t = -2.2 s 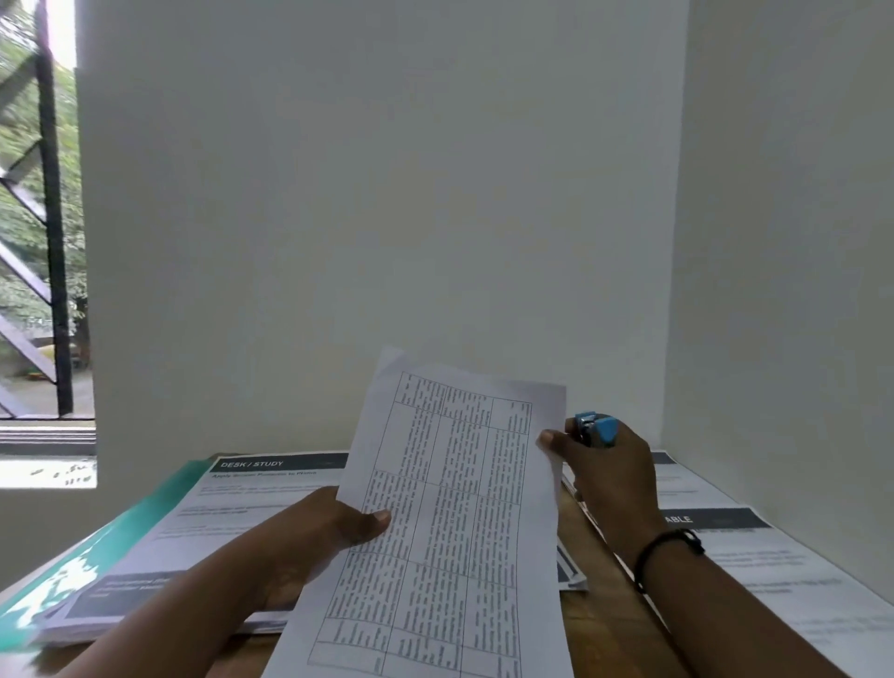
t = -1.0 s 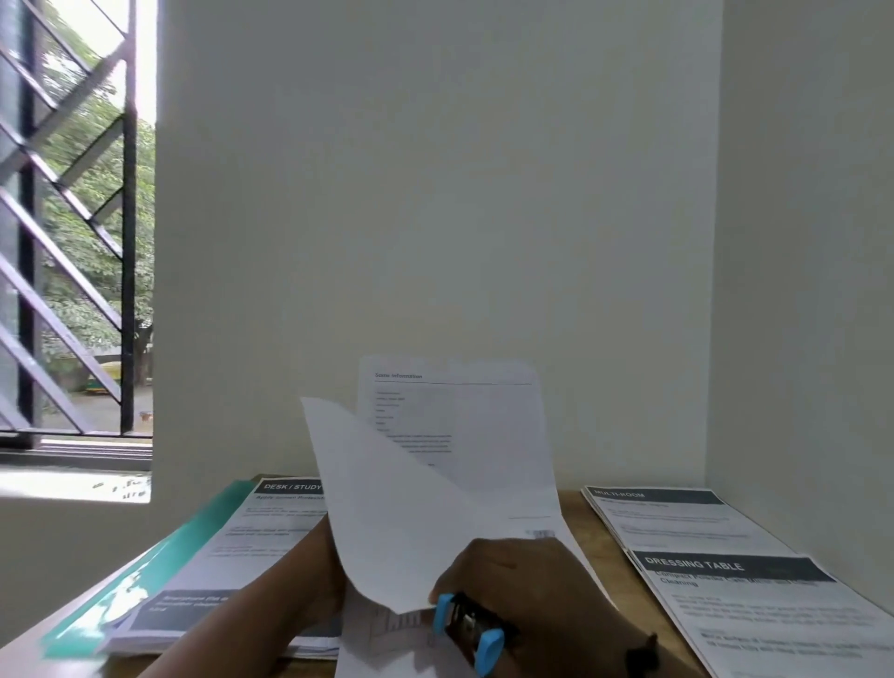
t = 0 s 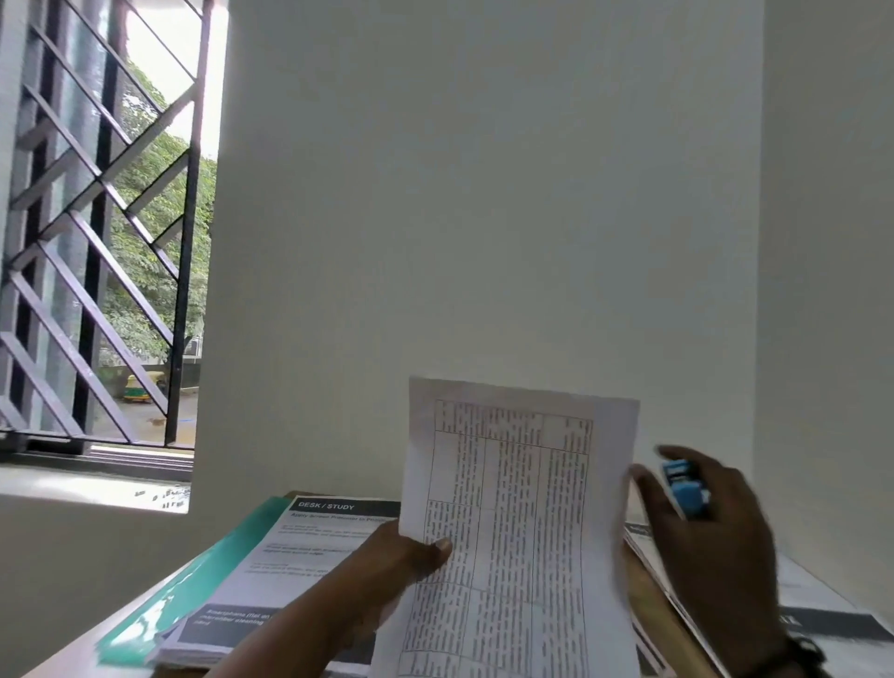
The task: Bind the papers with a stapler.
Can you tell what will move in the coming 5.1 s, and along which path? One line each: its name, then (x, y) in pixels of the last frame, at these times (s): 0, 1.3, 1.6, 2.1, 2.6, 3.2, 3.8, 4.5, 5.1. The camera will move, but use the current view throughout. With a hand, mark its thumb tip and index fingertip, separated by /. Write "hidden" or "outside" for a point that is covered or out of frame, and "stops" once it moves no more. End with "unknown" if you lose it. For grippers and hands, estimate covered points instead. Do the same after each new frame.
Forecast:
blue and metal stapler: (684, 488) (665, 528) (658, 539) (720, 501) (713, 517) (649, 556) (633, 526) (596, 579) (589, 587)
papers printed with a table: (513, 538) outside outside (515, 491) (537, 451) (528, 455) (524, 460) (477, 409) (483, 395)
left hand: (453, 554)/(463, 537) (442, 659)/(462, 636) outside/(486, 664) outside (672, 494)/(642, 481) (535, 547)/(510, 506) (576, 567)/(553, 521) (543, 517)/(515, 475) (548, 518)/(521, 478)
right hand: (622, 476)/(638, 452) (625, 559)/(619, 549) (610, 597)/(623, 587) (647, 487)/(633, 490) (641, 502)/(638, 500) (605, 520)/(601, 534) (601, 533)/(605, 546) (586, 552)/(563, 555) (576, 551)/(554, 560)

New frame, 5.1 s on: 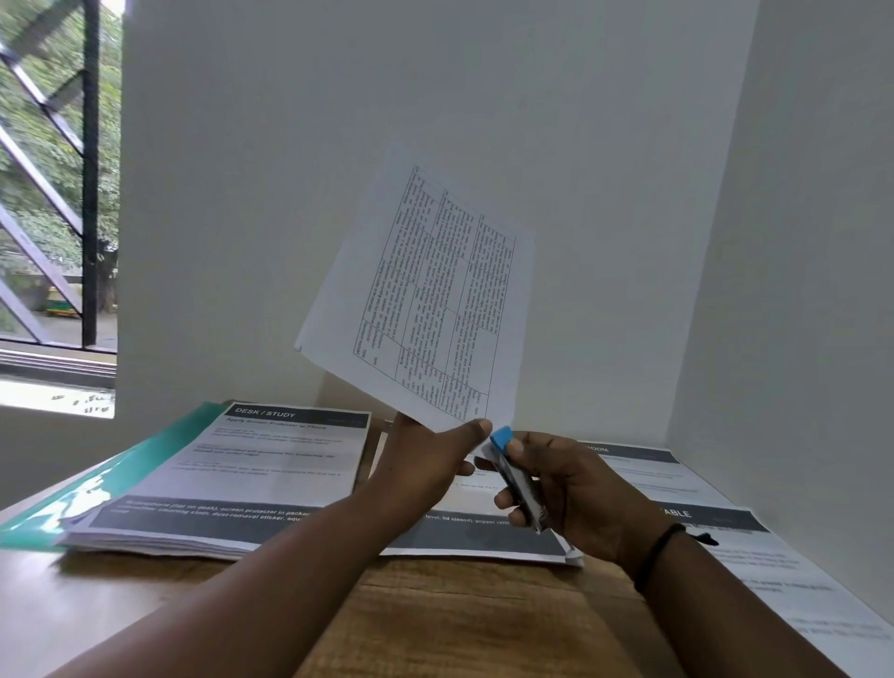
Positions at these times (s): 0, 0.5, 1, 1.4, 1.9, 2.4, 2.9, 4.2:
blue and metal stapler: (515, 478) (507, 473) (502, 476) (590, 452) (613, 460) (541, 462) (540, 468) (580, 531)
papers printed with a table: (430, 296) (421, 299) (422, 310) (449, 304) (443, 519) (394, 499) (341, 470) (207, 474)
"1327 Kitchen" papers: (468, 513) (468, 513) (468, 513) (468, 513) (468, 513) (468, 513) (468, 513) (469, 491)
left hand: (484, 419)/(462, 382) (481, 417)/(455, 382) (473, 421)/(451, 394) (437, 421)/(442, 402) (353, 404)/(360, 399) (344, 356)/(355, 348) (276, 413)/(276, 390) (447, 538)/(422, 499)
right hand: (507, 446)/(485, 455) (502, 445)/(483, 454) (491, 445)/(477, 458) (626, 389)/(568, 412) (636, 376)/(551, 416) (497, 496)/(496, 490) (498, 480)/(533, 491) (520, 499)/(537, 504)

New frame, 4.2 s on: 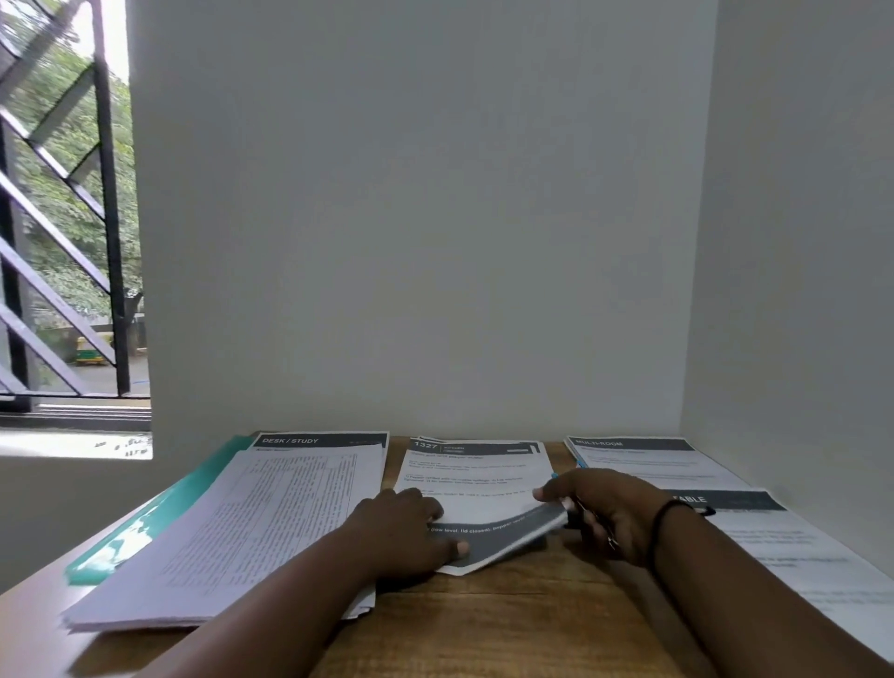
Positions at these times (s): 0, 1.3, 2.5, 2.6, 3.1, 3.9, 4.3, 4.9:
blue and metal stapler: (594, 526) (615, 394) (574, 435) (589, 429) (609, 441) (649, 442) (644, 463) (519, 484)
"1327 Kitchen" papers: (478, 496) (532, 393) (452, 380) (473, 383) (491, 412) (506, 381) (472, 376) (429, 361)
left hand: (468, 544)/(443, 509) (481, 320)/(472, 314) (393, 383)/(398, 377) (364, 374)/(381, 373) (428, 432)/(426, 431) (435, 433)/(432, 366) (424, 440)/(437, 426) (473, 440)/(448, 385)
right hand: (534, 500)/(551, 503) (574, 386)/(617, 343) (537, 452)/(551, 450) (557, 444)/(571, 442) (578, 453)/(596, 455) (605, 439)/(621, 441) (617, 394)/(613, 419) (509, 448)/(483, 478)

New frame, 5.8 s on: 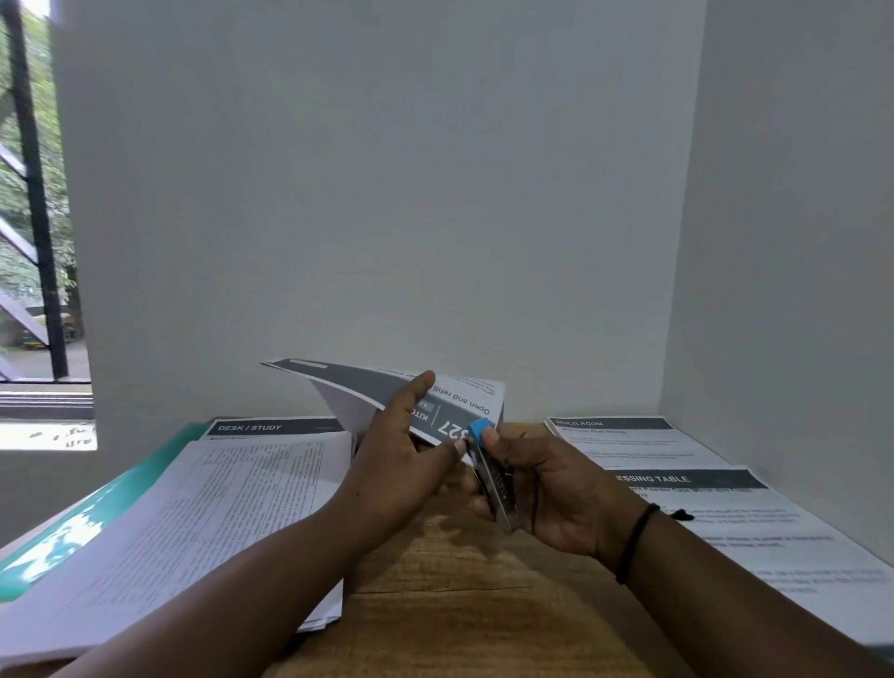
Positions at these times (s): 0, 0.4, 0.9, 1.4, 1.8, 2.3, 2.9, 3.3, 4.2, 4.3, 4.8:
blue and metal stapler: (492, 472) (489, 472) (487, 466) (530, 441) (577, 458) (570, 469) (556, 517) (562, 492) (392, 574) (390, 559) (482, 458)
papers printed with a table: (203, 520) (203, 520) (203, 520) (203, 520) (203, 520) (203, 520) (203, 520) (203, 520) (224, 533) (227, 532) (299, 459)
"1327 Kitchen" papers: (405, 394) (396, 397) (402, 405) (376, 369) (369, 564) (445, 552) (481, 505) (464, 474) (372, 499) stops
left hand: (464, 444)/(436, 369) (467, 446)/(443, 366) (457, 446)/(435, 364) (409, 401)/(416, 343) (335, 450)/(394, 388) (368, 388)/(326, 349) (465, 595)/(464, 509) (451, 535)/(432, 492) (181, 466)/(129, 476) (182, 460)/(130, 475) (203, 442)/(155, 457)
right hand: (476, 434)/(456, 450) (474, 435)/(450, 449) (469, 430)/(450, 437) (539, 392)/(517, 411) (527, 408)/(522, 430) (529, 491)/(542, 485) (538, 593)/(534, 521) (535, 536)/(539, 498) (307, 565)/(344, 557) (323, 558)/(346, 549) (446, 453)/(453, 445)

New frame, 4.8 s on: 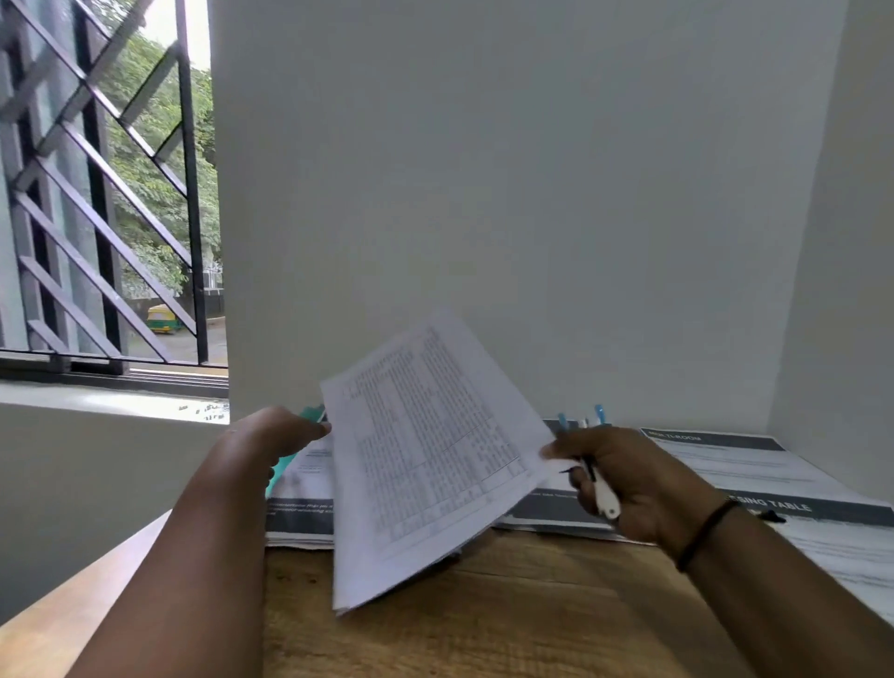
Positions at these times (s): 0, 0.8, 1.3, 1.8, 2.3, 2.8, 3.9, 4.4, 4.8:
blue and metal stapler: (591, 463) (706, 510) (702, 448) (791, 384) outside outside outside outside outside
papers printed with a table: (426, 447) (581, 480) (580, 478) (580, 478) hidden hidden hidden hidden hidden
"Desk / Study" papers: (304, 496) (383, 476) (388, 360) (570, 439) (691, 557) stops
"Dressing Table" papers: (831, 559) (831, 559) (831, 559) (831, 559) (831, 559) outside outside (891, 460) (858, 404)
left hand: (331, 426)/(292, 435) (344, 479)/(308, 463) (320, 363)/(333, 361) (490, 441)/(477, 443) (735, 538)/(701, 545) (876, 557)/(826, 555) (659, 262)/(653, 270) (652, 253)/(661, 233) (584, 411)/(590, 400)
right hand: (554, 455)/(563, 448) (675, 533)/(690, 510) (670, 477)/(694, 470) (753, 388)/(772, 398) outside outside (881, 480)/(874, 478) (890, 438)/(891, 442) (824, 302)/(831, 290)

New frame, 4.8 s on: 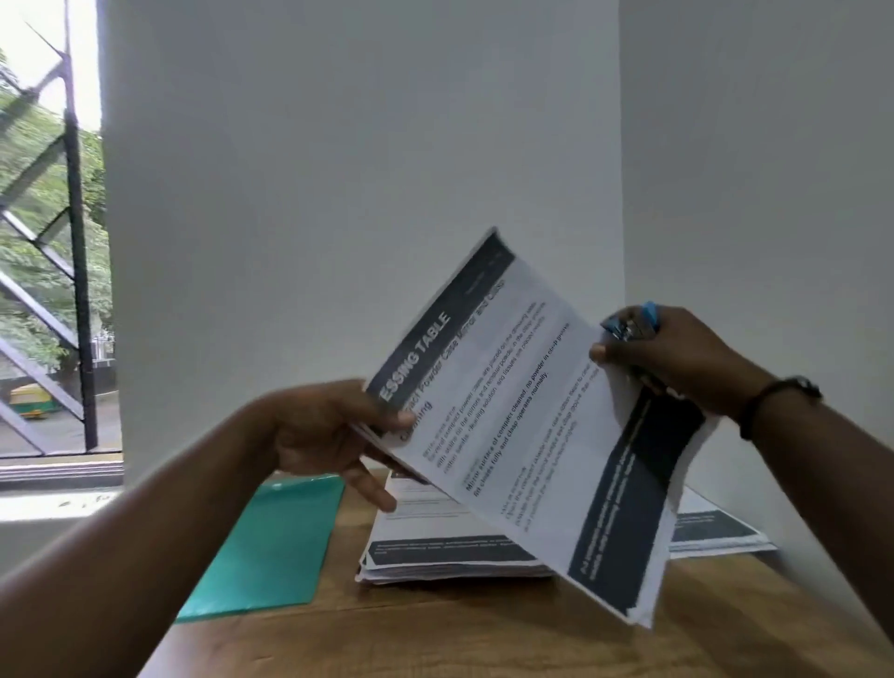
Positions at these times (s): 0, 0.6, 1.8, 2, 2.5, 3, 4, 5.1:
blue and metal stapler: (631, 330) (527, 389) (646, 502) (650, 512) (652, 517) (653, 511) (603, 440) (443, 528)
"Dressing Table" papers: (531, 426) (481, 508) (483, 501) (486, 504) (487, 504) (486, 499) (465, 447) (385, 438)
left hand: (418, 450)/(438, 440) (399, 530)/(404, 519) (407, 513)/(413, 501) (395, 501)/(402, 511) (394, 542)/(395, 521) (401, 572)/(395, 517) (411, 535)/(428, 490) (404, 496)/(404, 438)
right hand: (589, 351)/(595, 342) (514, 417)/(528, 405) (603, 505)/(614, 498) (605, 509)/(617, 507) (610, 508)/(622, 513) (605, 507)/(617, 512) (572, 440)/(578, 439) (441, 518)/(416, 513)

